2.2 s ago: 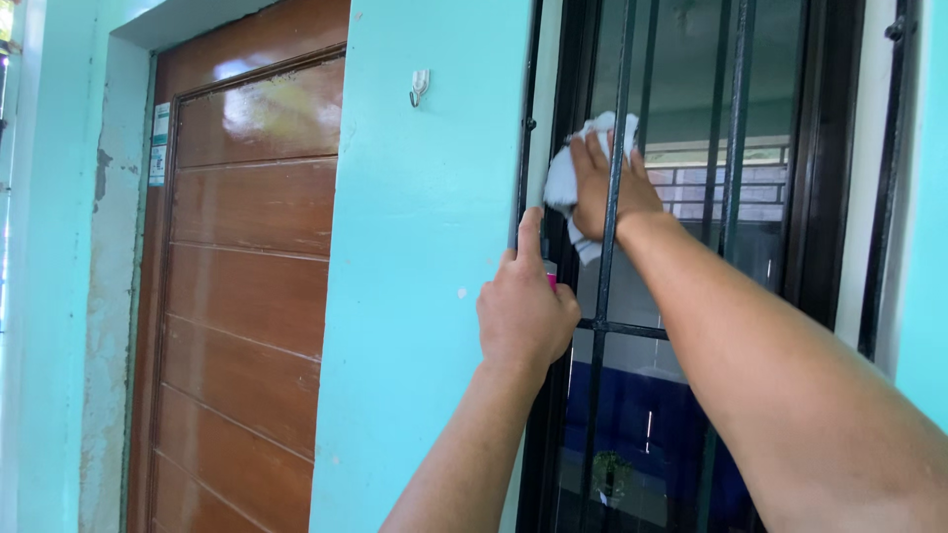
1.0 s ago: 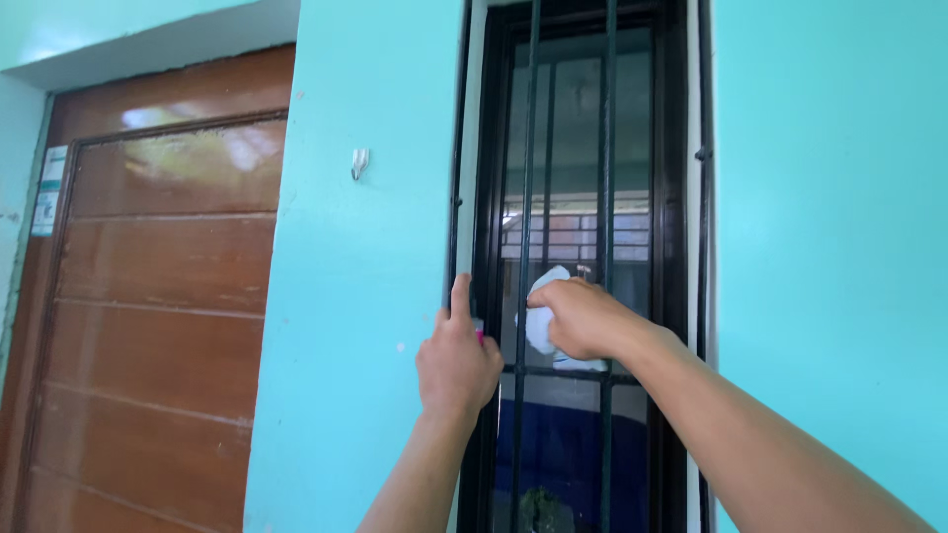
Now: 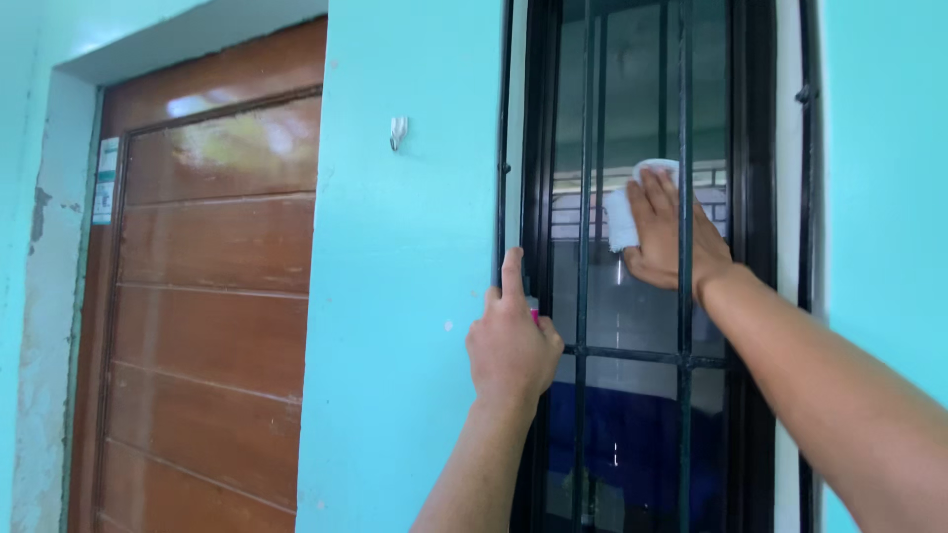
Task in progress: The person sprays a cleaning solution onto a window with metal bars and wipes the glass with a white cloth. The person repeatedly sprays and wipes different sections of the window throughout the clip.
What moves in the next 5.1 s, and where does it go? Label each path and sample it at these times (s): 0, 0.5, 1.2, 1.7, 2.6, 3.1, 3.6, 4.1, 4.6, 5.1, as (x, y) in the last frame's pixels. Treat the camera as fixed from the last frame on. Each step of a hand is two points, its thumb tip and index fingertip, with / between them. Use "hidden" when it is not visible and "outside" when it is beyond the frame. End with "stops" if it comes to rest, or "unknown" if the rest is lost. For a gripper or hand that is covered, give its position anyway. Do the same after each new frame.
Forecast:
small spray bottle with pink label: (532, 317) (532, 317) (521, 323) (526, 324) (523, 321) (517, 337) (538, 442) (566, 366) (606, 356) (588, 359)
white cloth: (638, 207) (685, 183) (647, 218) (661, 218) (607, 248) (682, 260) (689, 281) (698, 349) (714, 274) (713, 305)
left hand: (538, 325)/(511, 246) (538, 328)/(511, 251) (526, 330)/(503, 249) (527, 332)/(510, 252) (527, 329)/(506, 248) (526, 336)/(503, 253) (552, 431)/(531, 352) (575, 369)/(564, 303) (617, 356)/(597, 295) (604, 354)/(584, 293)
right hand: (633, 252)/(635, 182) (674, 215)/(678, 147) (649, 257)/(622, 208) (665, 258)/(637, 207) (611, 276)/(585, 225) (705, 291)/(664, 238) (707, 308)/(676, 260) (715, 322)/(698, 310) (727, 286)/(725, 243) (741, 329)/(745, 267)

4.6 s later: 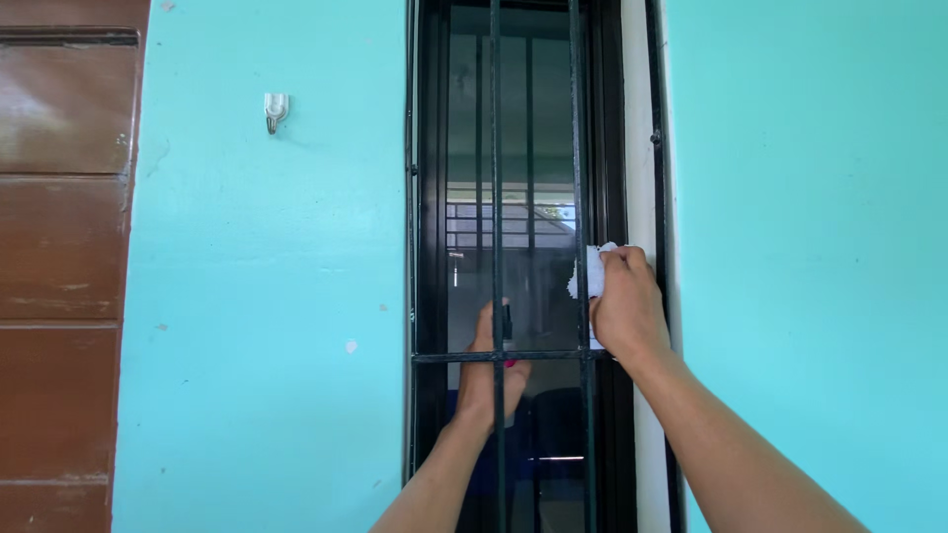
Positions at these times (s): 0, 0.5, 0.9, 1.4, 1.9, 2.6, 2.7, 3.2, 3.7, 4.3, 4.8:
small spray bottle with pink label: (508, 364) (494, 369) (497, 367) (497, 373) (495, 369) (493, 371) (494, 371) (482, 368) stops
white cloth: (595, 284) (619, 311) (590, 400) (578, 323) (553, 300) (546, 306) (558, 294) (565, 280) (562, 270) (546, 280) (548, 260)
left hand: (518, 363)/(496, 306) (510, 363)/(486, 304) (506, 369)/(488, 307) (503, 370)/(488, 309) (501, 362)/(476, 306) (499, 366)/(475, 308) (501, 366)/(477, 308) (495, 363)/(464, 300) stops
right hand: (607, 294)/(603, 258) (641, 331)/(646, 280) (607, 396)/(594, 352) (563, 339)/(578, 290) (533, 325)/(560, 267) (538, 343)/(531, 288) (552, 322)/(556, 267) (552, 303)/(566, 250) (550, 298)/(558, 243) (528, 314)/(536, 255) (530, 294)/(538, 233)

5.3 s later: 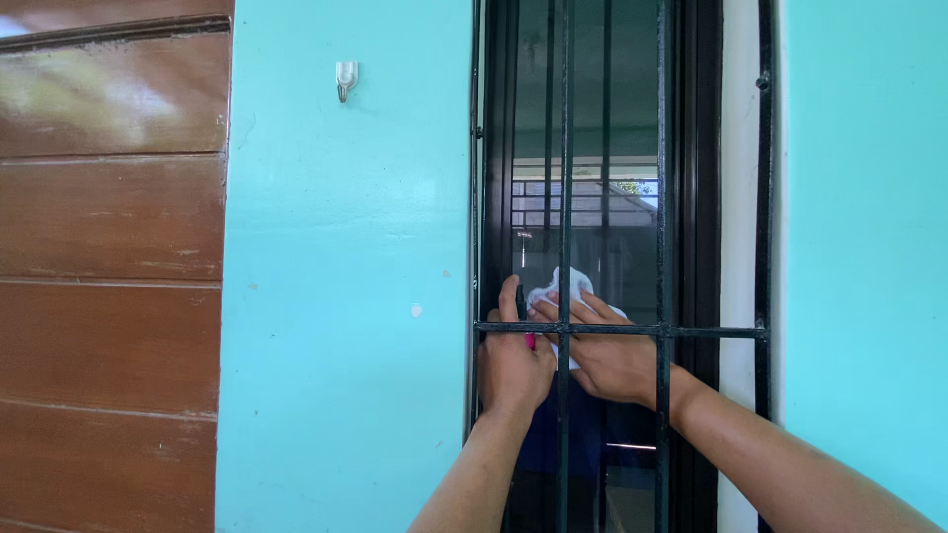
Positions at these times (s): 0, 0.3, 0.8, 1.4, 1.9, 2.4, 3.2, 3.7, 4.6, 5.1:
small spray bottle with pink label: (529, 342) (534, 348) (540, 322) (582, 314) (592, 315) (563, 316) (558, 321) (555, 320) (560, 339) (554, 343)
white cloth: (566, 311) (643, 228) (669, 300) (652, 335) (658, 359) (640, 287) (637, 251) (638, 309) (638, 294) (614, 302)
left hand: (541, 341)/(508, 273) (543, 348)/(513, 277) (559, 324)/(543, 262) (605, 313)/(584, 257) (615, 317)/(592, 259) (575, 312)/(550, 263) (570, 321)/(548, 266) (570, 319)/(545, 269) (577, 328)/(547, 279) (569, 339)/(547, 289)
right hand: (569, 362)/(528, 305) (628, 250)/(643, 191) (658, 341)/(663, 277) (648, 373)/(646, 314) (644, 398)/(649, 334) (625, 317)/(647, 265) (620, 276)/(640, 228) (607, 334)/(627, 284) (623, 316)/(637, 263) (582, 331)/(596, 273)

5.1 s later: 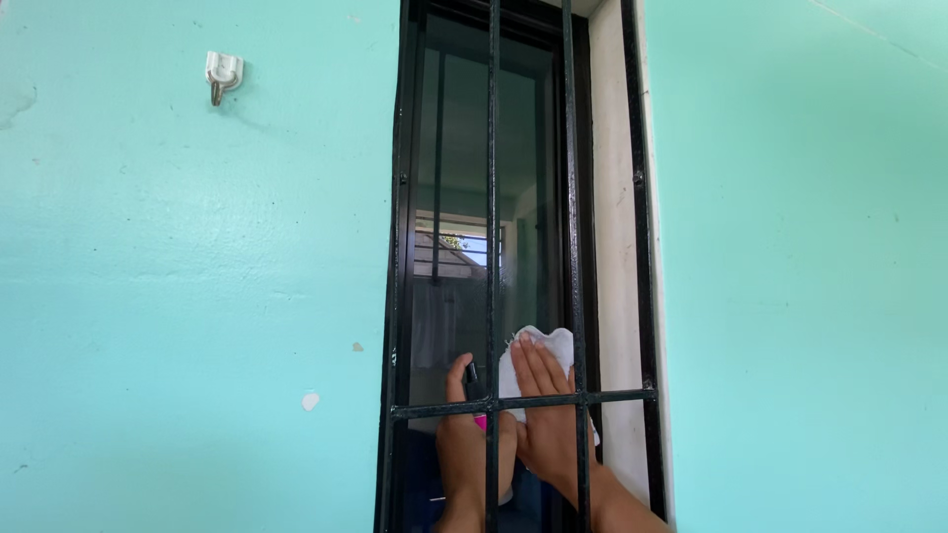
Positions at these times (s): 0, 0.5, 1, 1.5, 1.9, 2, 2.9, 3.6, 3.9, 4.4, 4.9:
small spray bottle with pink label: (481, 423) (478, 421) (492, 433) (463, 451) (473, 506) (486, 532) (624, 411) (649, 418) (579, 429) (548, 467) (547, 505)
white cloth: (539, 370) (535, 330) (575, 321) (591, 499) (690, 372) (630, 396) (661, 405) (647, 427) (647, 431) (649, 434) (637, 432)
left hand: (501, 417)/(466, 358) (503, 414)/(471, 353) (514, 435)/(486, 372) (477, 461)/(452, 386) (497, 513)/(448, 424) (507, 531)/(455, 432) (653, 431)/(610, 313) (669, 417)/(644, 292) (602, 438)/(569, 295) (571, 478)/(523, 322) (578, 522)/(529, 378)
right hand: (503, 404)/(521, 339) (529, 356)/(527, 297) (572, 350)/(570, 294) (600, 491)/(567, 435) (674, 363)/(669, 326) (618, 358)/(620, 331) (661, 421)/(654, 373) (659, 441)/(645, 371) (654, 446)/(646, 372) (654, 449)/(647, 376) (642, 454)/(638, 379)

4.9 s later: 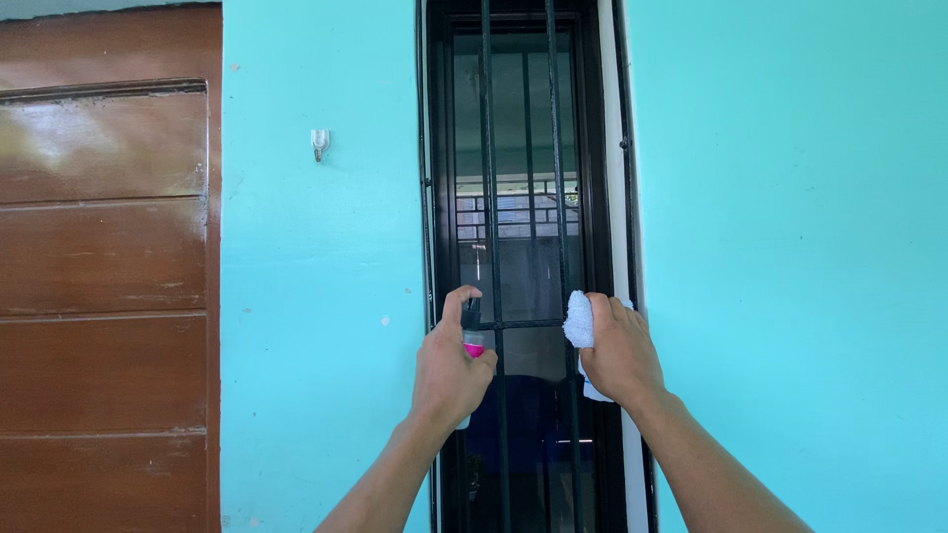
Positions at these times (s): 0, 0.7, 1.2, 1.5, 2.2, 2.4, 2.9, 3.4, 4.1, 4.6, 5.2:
small spray bottle with pink label: (472, 352) (456, 347) (459, 352) (459, 351) (458, 353) (457, 351) (458, 353) (457, 351) (446, 354) (431, 355) (431, 370)
white cloth: (585, 335) (556, 270) (557, 313) (499, 321) (488, 308) (510, 299) (485, 298) (486, 279) (539, 313) (546, 314) (547, 314)
left hand: (484, 359)/(470, 296) (464, 350)/(445, 286) (467, 356)/(448, 295) (469, 352)/(449, 293) (467, 351)/(443, 294) (465, 356)/(444, 299) (467, 355)/(446, 296) (464, 354)/(448, 295) (459, 359)/(450, 295) (443, 356)/(427, 289) (443, 372)/(432, 308)
right hand: (587, 348)/(589, 301) (563, 242)/(571, 230) (565, 315)/(573, 275) (494, 317)/(502, 287) (499, 310)/(504, 278) (518, 291)/(527, 270) (484, 295)/(507, 281) (480, 263)/(504, 249) (545, 334)/(534, 293) (550, 336)/(543, 295) (560, 343)/(546, 297)

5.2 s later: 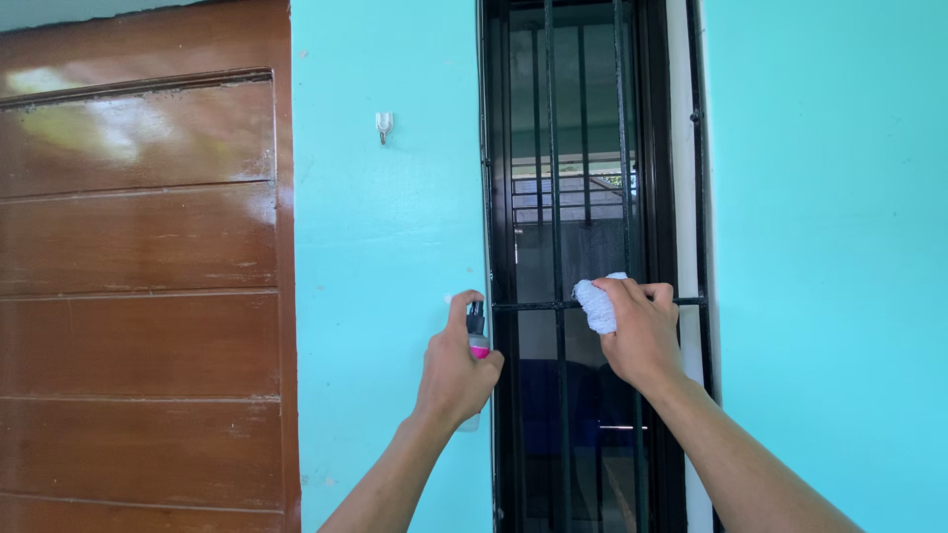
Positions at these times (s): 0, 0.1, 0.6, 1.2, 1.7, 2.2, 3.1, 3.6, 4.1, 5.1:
small spray bottle with pink label: (478, 355) (479, 353) (520, 356) (491, 357) (527, 361) (526, 368) (471, 356) (478, 353) (467, 353) (487, 247)
white cloth: (597, 302) (596, 304) (595, 306) (667, 271) (674, 301) (651, 314) (532, 300) (514, 305) (490, 261) (487, 220)
left hand: (490, 357)/(480, 294) (487, 358)/(479, 294) (530, 360)/(521, 297) (498, 365)/(490, 296) (539, 365)/(528, 298) (538, 371)/(530, 308) (481, 357)/(462, 294) (486, 359)/(474, 295) (475, 356)/(462, 291) (493, 252)/(491, 190)
right hand: (610, 332)/(596, 285) (612, 334)/(597, 286) (616, 336)/(595, 290) (674, 290)/(680, 244) (689, 324)/(686, 277) (661, 344)/(656, 291) (533, 346)/(516, 300) (524, 321)/(506, 294) (497, 242)/(497, 222) (489, 214)/(492, 180)

